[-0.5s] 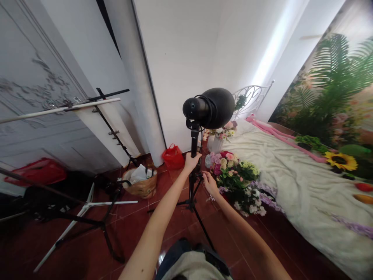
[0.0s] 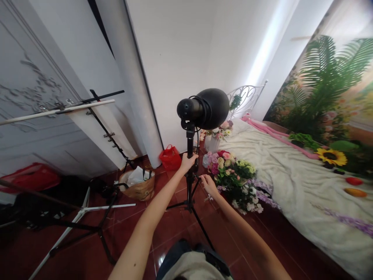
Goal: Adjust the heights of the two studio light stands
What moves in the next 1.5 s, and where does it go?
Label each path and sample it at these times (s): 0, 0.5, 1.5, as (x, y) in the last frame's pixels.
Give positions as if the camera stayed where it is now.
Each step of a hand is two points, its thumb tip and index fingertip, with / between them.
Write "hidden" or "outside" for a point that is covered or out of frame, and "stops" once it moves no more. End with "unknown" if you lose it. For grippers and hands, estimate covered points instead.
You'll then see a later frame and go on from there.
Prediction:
black studio light on stand: (191, 132) (191, 130) (194, 74)
left hand: (198, 155)/(194, 160) (194, 159)/(194, 159) (196, 167)/(193, 172)
right hand: (202, 177)/(200, 178) (189, 178)/(193, 167) (184, 151)/(188, 138)

